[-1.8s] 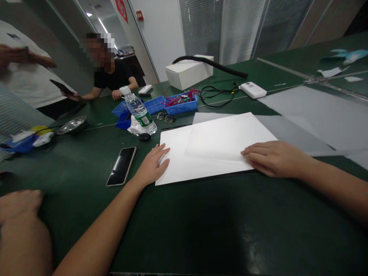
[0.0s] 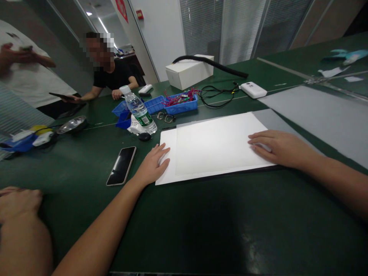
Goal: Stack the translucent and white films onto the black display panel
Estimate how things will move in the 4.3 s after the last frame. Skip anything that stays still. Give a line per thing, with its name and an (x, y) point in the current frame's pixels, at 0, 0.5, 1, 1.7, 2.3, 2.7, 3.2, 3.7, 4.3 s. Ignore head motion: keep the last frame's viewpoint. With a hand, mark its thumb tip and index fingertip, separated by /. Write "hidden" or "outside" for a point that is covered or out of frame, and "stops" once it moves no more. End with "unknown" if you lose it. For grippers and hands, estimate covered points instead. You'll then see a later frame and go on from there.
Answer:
translucent film sheet: (237, 141) (237, 141) (235, 141) (232, 142) (231, 142) (228, 143) (224, 144) (222, 144) (218, 145)
right hand: (254, 148)/(248, 144) (254, 147)/(249, 144) (255, 143)/(252, 136) (252, 145)/(249, 137) (258, 141)/(257, 134) (257, 141)/(256, 134) (253, 144)/(251, 136) (258, 140)/(256, 133) (254, 143)/(250, 135)

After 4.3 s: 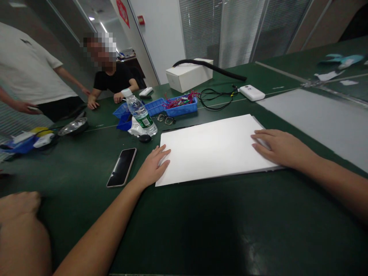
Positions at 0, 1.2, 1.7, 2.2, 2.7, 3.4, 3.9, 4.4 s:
translucent film sheet: (323, 122) (323, 122) (323, 122) (323, 122) (328, 122) (277, 138) (239, 146) (238, 146)
right hand: (253, 145)/(249, 137) (245, 172)/(229, 154) (265, 141)/(259, 128) (281, 129)/(288, 121) (292, 129)/(288, 122) (258, 155)/(252, 155) (244, 170)/(231, 169) (248, 155)/(244, 151)

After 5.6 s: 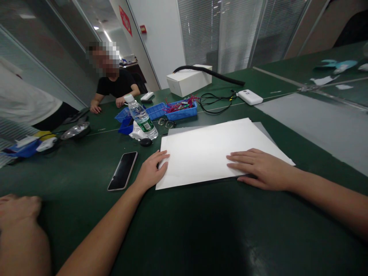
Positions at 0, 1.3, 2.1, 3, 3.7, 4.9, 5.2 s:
translucent film sheet: (223, 151) (218, 151) (215, 149) stops
left hand: (167, 163)/(170, 156) (180, 188)/(183, 168) (178, 184)/(181, 171) (178, 185)/(180, 172) (179, 187)/(181, 172) (179, 185)/(181, 171) (178, 186)/(178, 163)
right hand: (240, 177)/(226, 167) (243, 175)/(226, 168) (244, 176)/(227, 168) (244, 175)/(229, 164) (244, 175)/(229, 164) (243, 176)/(227, 166) (248, 155)/(241, 142)

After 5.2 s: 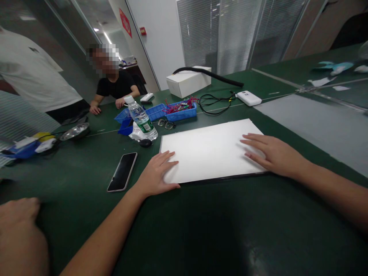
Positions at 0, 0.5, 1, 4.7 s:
black display panel: (221, 179) (221, 179) (221, 179) (233, 171)
left hand: (178, 187)/(178, 164) (178, 187)/(175, 159) (178, 186)/(177, 162) (161, 167)/(172, 157)
right hand: (248, 155)/(240, 142) (251, 146)/(254, 136) (248, 151)/(250, 137) (275, 133)/(264, 130)

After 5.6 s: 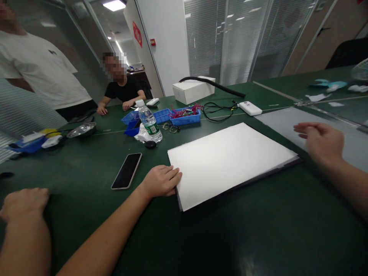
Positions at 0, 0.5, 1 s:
black display panel: (244, 185) (232, 186) (233, 186)
left hand: (179, 187)/(183, 177) (173, 183)/(182, 173) (176, 183)/(182, 176)

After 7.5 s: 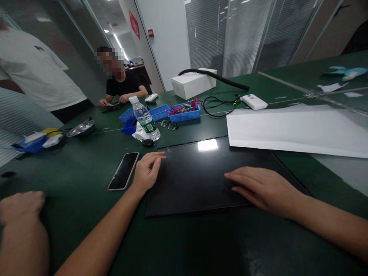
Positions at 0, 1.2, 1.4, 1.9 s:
white film sheet: (300, 130) (309, 132) (314, 132) (323, 130)
left hand: (160, 157)/(166, 159) (173, 170)/(176, 163) stops
right hand: (238, 187)/(225, 177) (262, 146)/(268, 136) (263, 143)/(272, 139) (275, 135)/(287, 140)

